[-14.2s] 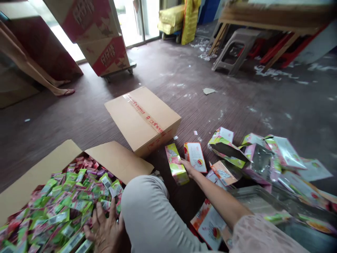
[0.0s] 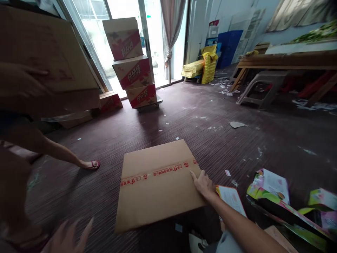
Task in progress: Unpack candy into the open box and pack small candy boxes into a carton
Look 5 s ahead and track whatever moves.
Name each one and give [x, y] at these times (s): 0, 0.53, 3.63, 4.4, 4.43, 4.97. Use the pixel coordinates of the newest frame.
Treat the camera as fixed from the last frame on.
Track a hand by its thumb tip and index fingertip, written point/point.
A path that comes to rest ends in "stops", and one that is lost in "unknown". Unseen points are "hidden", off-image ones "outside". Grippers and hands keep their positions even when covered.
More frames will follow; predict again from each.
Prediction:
brown carton with red-printed tape: [158, 181] [166, 182] outside outside outside outside
right hand: [193, 171]/[201, 175] [198, 177]/[199, 179] outside outside outside outside

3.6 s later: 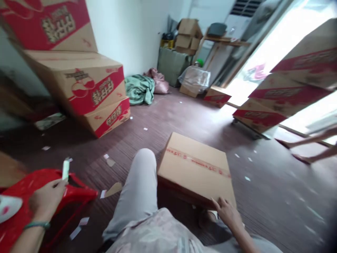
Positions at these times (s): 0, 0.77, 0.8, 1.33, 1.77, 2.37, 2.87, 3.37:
brown carton with red-printed tape: [196, 171] [188, 160] [188, 160] [183, 159] [184, 159] [186, 160] [191, 159] [189, 163]
small utility knife: [66, 170] [179, 136] [178, 138] [165, 149] [165, 151] [169, 144] [193, 158] [202, 163]
left hand: [67, 176]/[69, 182] [171, 157]/[167, 154] [172, 158]/[167, 155] [172, 157]/[166, 155] [166, 155]/[165, 155] [167, 156]/[167, 156] [168, 156]/[167, 156] [170, 153]/[167, 154]
right hand: [213, 199]/[211, 205] [177, 134]/[179, 142] [176, 134]/[178, 142] [166, 146]/[166, 148] [165, 145]/[166, 147] [175, 144]/[173, 145] [197, 158]/[195, 159] [209, 165]/[205, 165]

